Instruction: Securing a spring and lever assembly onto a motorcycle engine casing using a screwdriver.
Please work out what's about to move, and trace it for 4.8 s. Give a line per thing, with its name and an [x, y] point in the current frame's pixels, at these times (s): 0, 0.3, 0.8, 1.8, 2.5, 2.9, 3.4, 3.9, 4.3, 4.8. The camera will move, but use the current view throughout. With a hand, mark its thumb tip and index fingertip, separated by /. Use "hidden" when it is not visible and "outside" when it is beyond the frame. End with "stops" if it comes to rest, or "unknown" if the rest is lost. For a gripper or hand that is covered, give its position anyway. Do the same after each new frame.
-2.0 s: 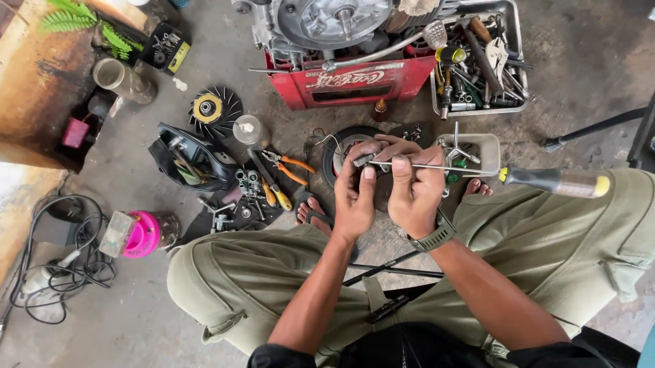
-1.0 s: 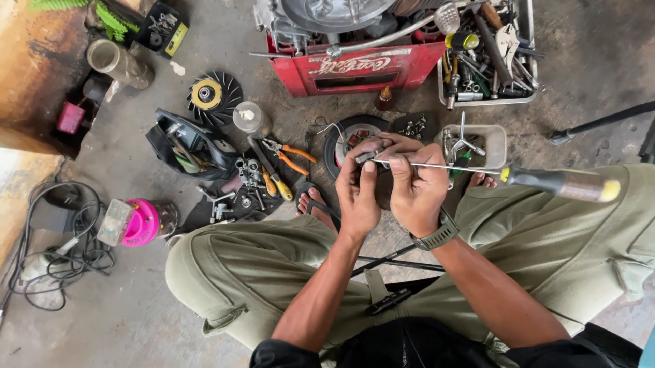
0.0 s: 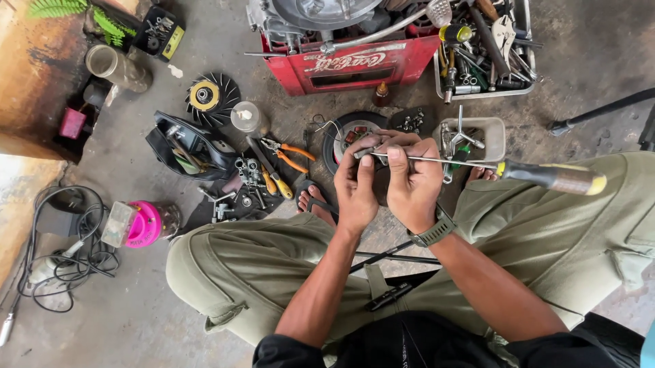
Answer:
long screwdriver with black and yellow handle: [492, 168] [490, 178] [497, 180] [495, 156] [423, 113] [420, 125] [416, 121] [420, 116] [422, 111] [433, 114]
left hand: [363, 156]/[373, 139] [365, 157]/[376, 143] [352, 164]/[377, 141] [382, 162]/[367, 164] [380, 162]/[369, 152] [384, 171]/[372, 166] [380, 174]/[373, 170] [381, 174]/[370, 162] [383, 177]/[374, 166] [383, 177]/[377, 163]
right hand: [394, 144]/[398, 157] [390, 150]/[400, 163] [397, 151]/[399, 166] [401, 138]/[404, 152] [384, 146]/[367, 132] [383, 152]/[373, 142] [382, 156]/[374, 147] [385, 155]/[377, 151] [386, 162]/[382, 151] [392, 161]/[388, 153]

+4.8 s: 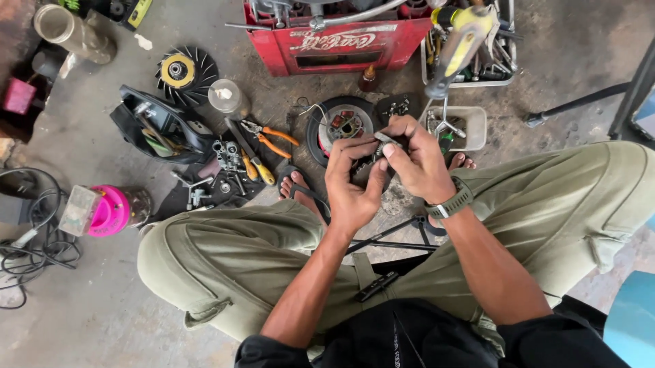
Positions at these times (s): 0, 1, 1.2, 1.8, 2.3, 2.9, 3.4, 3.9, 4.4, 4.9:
long screwdriver with black and yellow handle: [434, 94] [546, 106] [514, 139] [478, 167] [478, 173] [462, 197] [480, 174] [478, 180] [496, 167] [519, 190]
round metal casing with spring and lever: [374, 162] [368, 160] [368, 160] [357, 159] [355, 161] [358, 164] [348, 156] [351, 156] [349, 159] [357, 162]
left hand: [382, 158]/[377, 144] [350, 144]/[355, 118] [356, 143]/[357, 117] [355, 145]/[356, 126] [353, 145]/[352, 126] [351, 147]/[354, 129] [360, 147]/[344, 144] [367, 159]/[348, 146] [369, 161]/[340, 144] [371, 165]/[356, 158]
right hand: [389, 143]/[385, 135] [466, 121]/[438, 122] [432, 135]/[410, 136] [391, 138]/[380, 140] [395, 145]/[379, 146] [379, 151]/[370, 149] [393, 145]/[378, 143] [396, 144]/[385, 140] [416, 143]/[402, 139] [427, 154]/[410, 149]

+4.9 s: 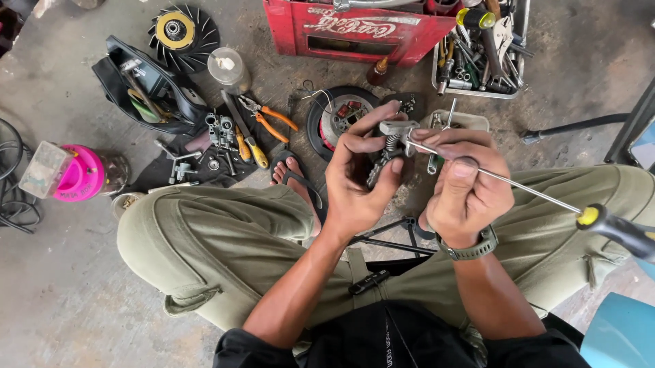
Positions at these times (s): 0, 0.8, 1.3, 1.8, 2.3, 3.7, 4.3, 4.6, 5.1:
long screwdriver with black and yellow handle: [568, 206] [560, 191] [548, 184] [532, 154] [543, 106] hidden hidden hidden hidden
round metal casing with spring and lever: [387, 155] [406, 172] [400, 176] [400, 178] [363, 145] [366, 132] [371, 130] [378, 129] [387, 126]
thick steel cylindrical tool: hidden hidden hidden hidden hidden [459, 127] [447, 111] [472, 115] [506, 88]
left hand: [401, 161]/[386, 151] [398, 160]/[395, 120] [384, 145]/[398, 125] [366, 150]/[389, 126] [354, 121]/[358, 105] [357, 100]/[355, 100] [359, 118]/[365, 95] [382, 122]/[377, 87] [400, 126]/[386, 111]
right hand: [470, 157]/[447, 149] [457, 144]/[437, 134] [445, 143]/[428, 135] [440, 133]/[424, 129] [451, 104]/[436, 105] [446, 127]/[455, 142] [442, 121]/[449, 128] [455, 123]/[462, 127] [489, 102]/[506, 70]

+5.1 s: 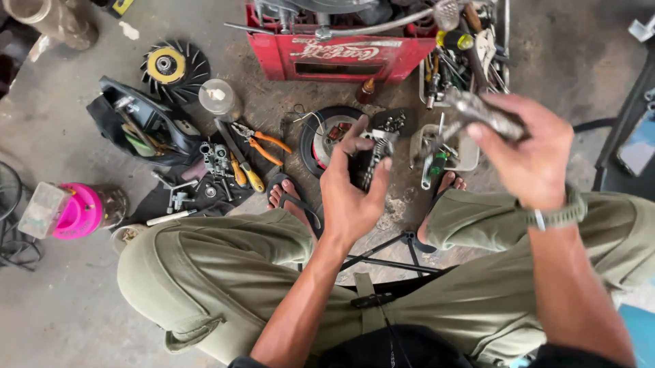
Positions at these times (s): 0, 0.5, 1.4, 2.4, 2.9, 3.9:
round metal casing with spring and lever: [372, 160] [369, 167] [375, 175] [370, 179] [368, 176] [376, 175]
thick steel cylindrical tool: [487, 116] [457, 177] [482, 185] [441, 177] [431, 174] [508, 161]
left hand: [386, 161]/[371, 145] [381, 166]/[372, 160] [389, 179]/[372, 170] [390, 179]/[372, 176] [385, 178]/[369, 175] [386, 177]/[369, 170]
right hand: [472, 129]/[485, 98] [442, 183]/[456, 163] [462, 201]/[470, 165] [421, 182]/[421, 173] [404, 176]/[408, 169] [485, 171]/[492, 146]

